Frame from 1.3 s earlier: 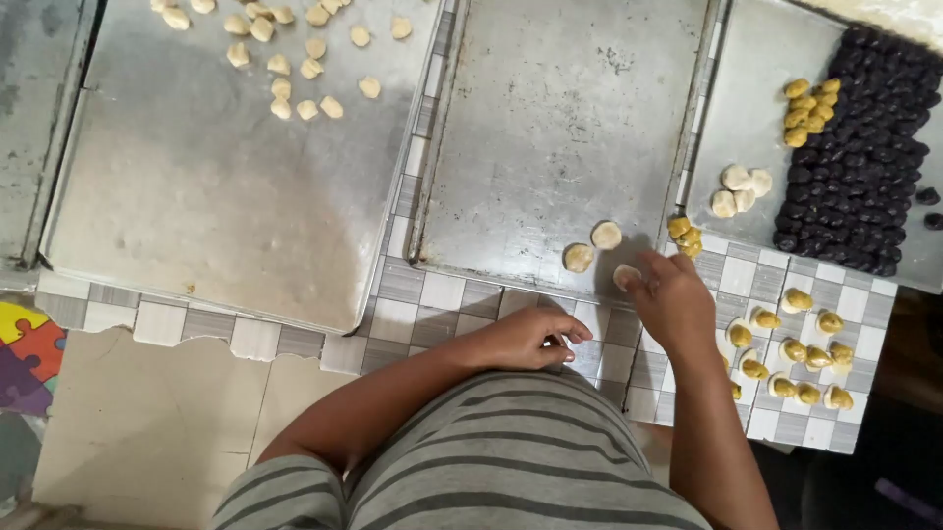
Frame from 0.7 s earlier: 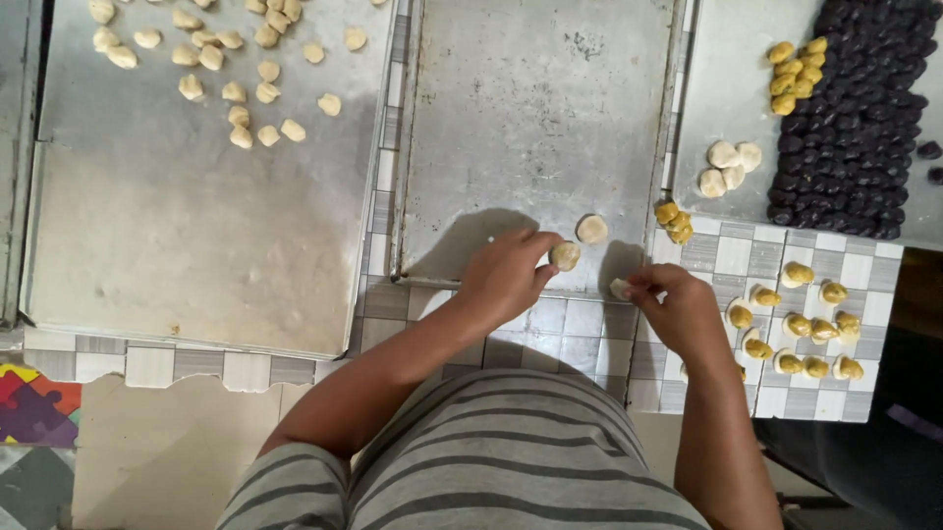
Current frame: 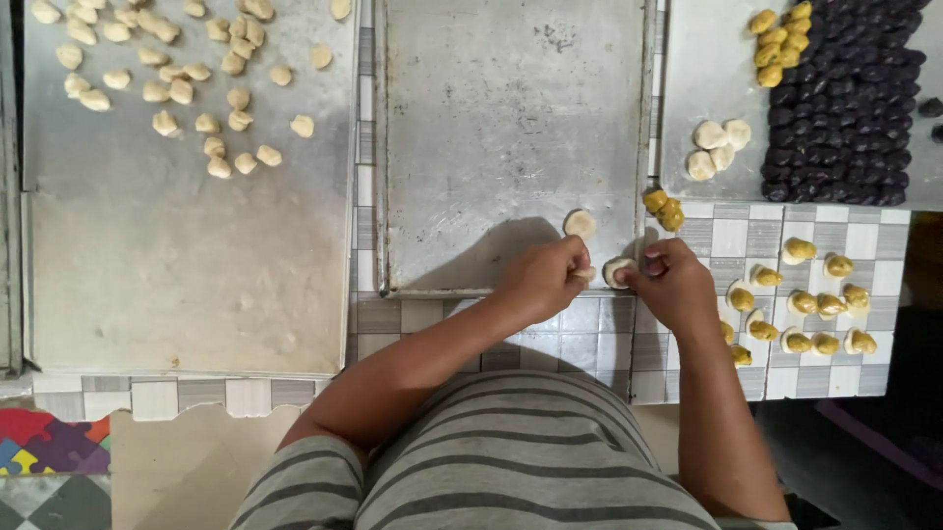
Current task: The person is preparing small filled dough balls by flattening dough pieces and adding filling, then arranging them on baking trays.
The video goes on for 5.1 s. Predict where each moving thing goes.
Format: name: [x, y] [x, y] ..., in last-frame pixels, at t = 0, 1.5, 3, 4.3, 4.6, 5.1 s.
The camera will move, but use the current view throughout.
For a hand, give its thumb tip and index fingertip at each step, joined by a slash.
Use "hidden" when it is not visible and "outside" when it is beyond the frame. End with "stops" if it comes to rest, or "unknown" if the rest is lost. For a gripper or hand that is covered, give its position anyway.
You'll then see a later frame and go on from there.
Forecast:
flattened filled dough disc: [579, 224] [591, 241] [627, 242] stops
flattened filled dough disc: [721, 156] [721, 156] [721, 157] [604, 241] [571, 273] [562, 280]
left hand: [584, 287]/[583, 271] [596, 254]/[593, 241] [598, 228]/[596, 195] [601, 255]/[602, 226] [565, 286]/[565, 270] [558, 276]/[556, 266]
right hand: [619, 276]/[648, 259] [633, 264]/[665, 233] [735, 154]/[753, 140] [612, 248]/[614, 205] [595, 281]/[596, 251] [566, 314]/[578, 257]

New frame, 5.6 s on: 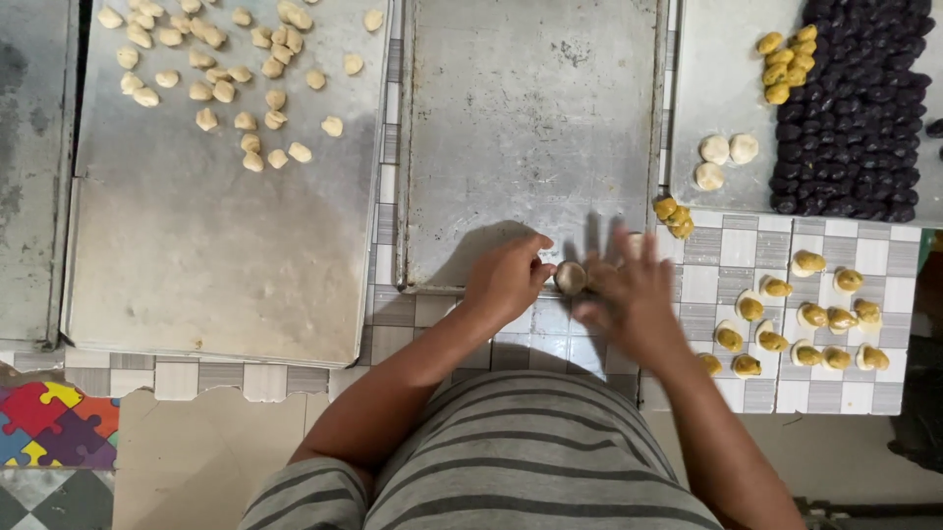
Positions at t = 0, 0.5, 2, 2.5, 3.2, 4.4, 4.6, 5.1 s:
flattened filled dough disc: [709, 177] [705, 174] [539, 277] hidden hidden hidden hidden hidden
flattened filled dough disc: [715, 149] [715, 149] [489, 268] [508, 277] stops
flattened filled dough disc: [744, 149] [744, 149] [744, 149] [744, 149] [744, 149] [737, 147] [722, 148] [649, 190]
left hand: [550, 270]/[551, 248] [621, 214]/[622, 192] [493, 269]/[486, 254] [512, 281]/[509, 270] [484, 279]/[488, 257] [640, 308]/[662, 241] [639, 309]/[645, 244] [569, 309]/[566, 261]
right hand: [571, 309]/[577, 251] [703, 168]/[715, 176] [544, 290]/[554, 242] [525, 333]/[543, 265] [500, 344]/[524, 266] [748, 158]/[757, 138] [736, 133]/[734, 140] [645, 193]/[656, 180]

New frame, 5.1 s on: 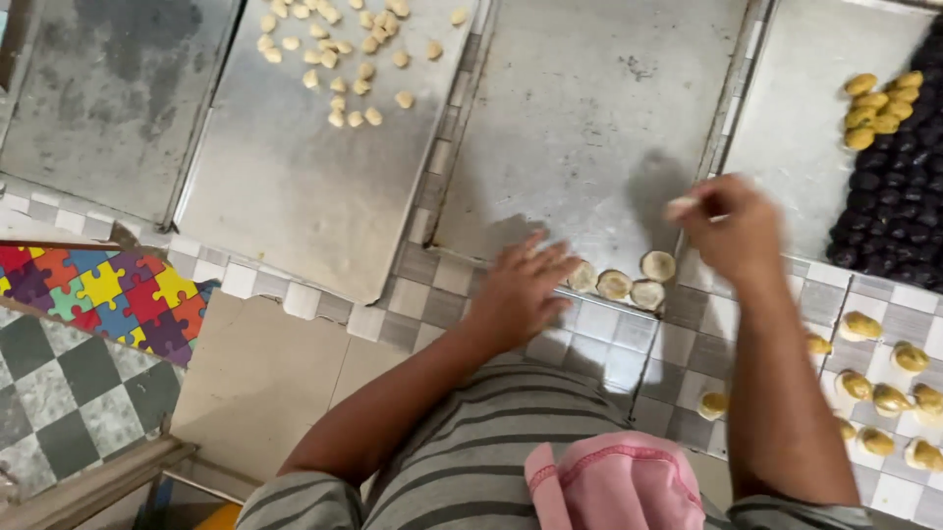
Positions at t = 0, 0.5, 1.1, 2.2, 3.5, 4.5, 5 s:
flattened filled dough disc: [659, 266] [659, 266] [659, 266] [651, 268] [470, 248] stops
flattened filled dough disc: [681, 208] [491, 254] [484, 248] [497, 254] stops
left hand: [571, 301]/[580, 256] [432, 288]/[429, 251] [428, 287]/[435, 257] [431, 291]/[434, 262] [424, 284]/[423, 254] [436, 284]/[443, 257] [670, 382]/[682, 355]
right hand: [676, 209]/[691, 200] [497, 257]/[501, 241] [464, 303]/[486, 248] [655, 272]/[660, 268] [452, 287]/[475, 226] [656, 352]/[681, 329] [747, 414]/[761, 407]

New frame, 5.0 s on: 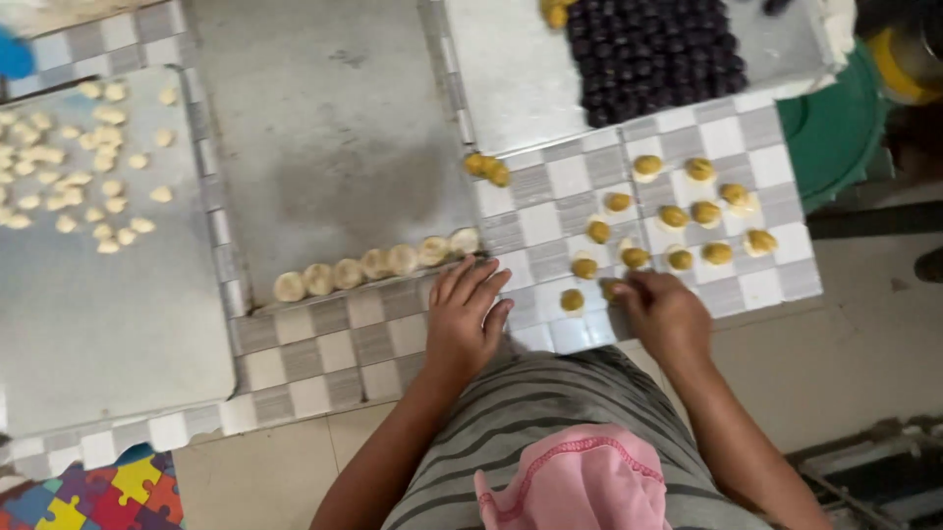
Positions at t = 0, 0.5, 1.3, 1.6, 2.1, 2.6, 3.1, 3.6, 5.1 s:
dough piece with yellow filling: [613, 290] [622, 305] [682, 320] [676, 310] [671, 337] [661, 350] [644, 318] [498, 332] [381, 321]
left hand: [511, 303]/[509, 274] [594, 313]/[593, 275] [662, 332]/[651, 291] [648, 324]/[643, 283] [653, 334]/[643, 298] [640, 331]/[632, 300] [619, 328]/[615, 277] [501, 319]/[501, 293] [357, 340]/[362, 321]
right hand: [614, 290]/[627, 277] [609, 317]/[616, 309] [659, 310]/[671, 285] [648, 296]/[661, 269] [651, 326]/[647, 291] [654, 330]/[631, 324] [622, 298]/[612, 286] [517, 318]/[492, 312] [439, 312]/[432, 298]

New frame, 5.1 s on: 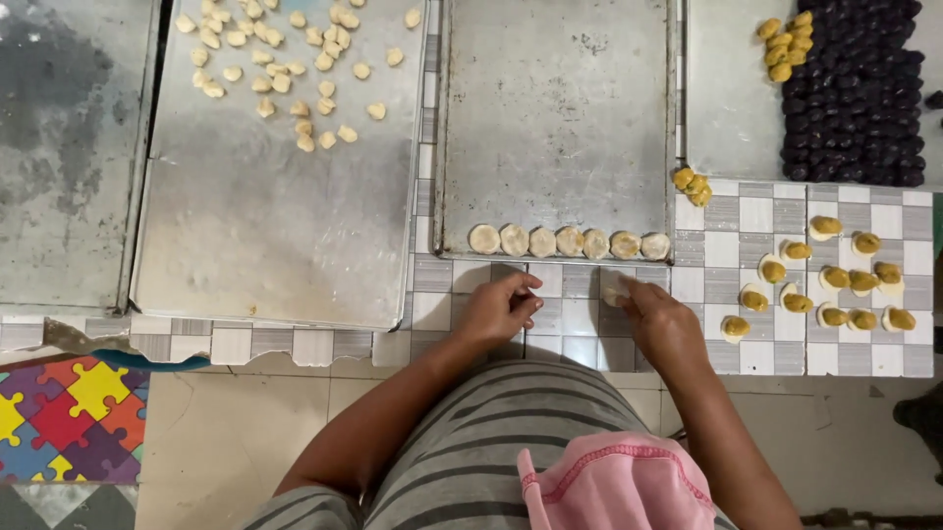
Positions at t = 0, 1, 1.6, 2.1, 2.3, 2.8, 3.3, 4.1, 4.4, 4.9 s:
dough piece with yellow filling: [614, 293] hidden [613, 298] [609, 300] [586, 294] [455, 238] stops
left hand: [535, 306]/[539, 289] [537, 302]/[541, 286] [538, 302]/[541, 286] [534, 304]/[540, 287] [524, 316]/[527, 295] [416, 277]/[411, 252] [453, 266]/[454, 249] [440, 260]/[438, 238] [439, 263]/[433, 232] [512, 287]/[507, 256]
right hand: [624, 300]/[622, 286] [587, 256]/[630, 206] [616, 300]/[640, 285] [610, 307]/[620, 298] [589, 305]/[590, 287] [472, 256]/[462, 245] [461, 256]/[456, 224] [464, 301]/[459, 228] [645, 276]/[654, 245] [735, 324]/[738, 318]

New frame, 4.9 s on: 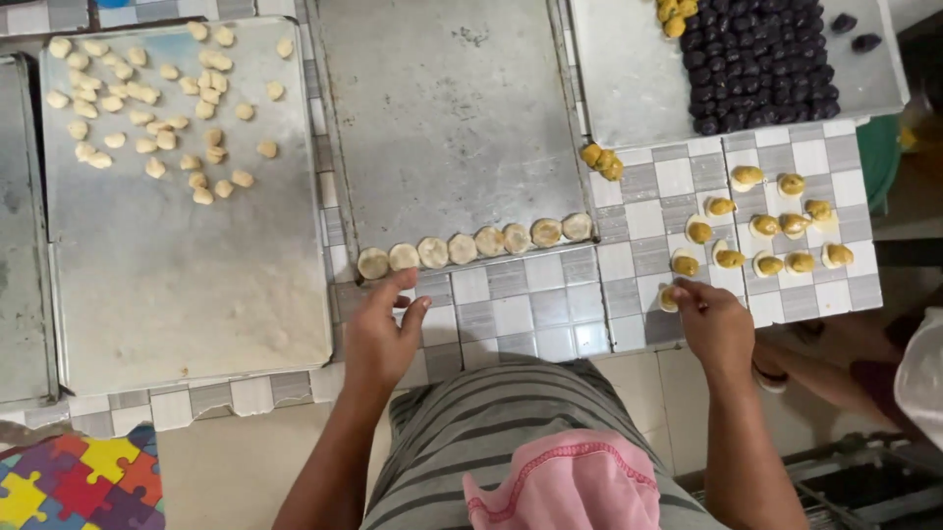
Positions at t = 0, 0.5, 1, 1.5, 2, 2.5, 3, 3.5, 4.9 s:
dough piece with yellow filling: [670, 297] [667, 307] [741, 281] [754, 286] [748, 282] [743, 286] [735, 270] [717, 284] [569, 283]
left hand: [427, 304]/[415, 274] [612, 306]/[608, 273] [729, 288]/[726, 278] [733, 297]/[747, 277] [761, 295]/[757, 257] [724, 292]/[722, 267] [721, 314]/[710, 250] [700, 287]/[682, 262] [488, 305]/[485, 294]
right hand: [675, 291]/[680, 283] [669, 325]/[675, 312] [737, 297]/[744, 277] [744, 288]/[765, 252] [737, 286]/[735, 263] [769, 289]/[759, 276] [735, 276]/[729, 256] [744, 285]/[735, 266] [571, 301]/[572, 259]

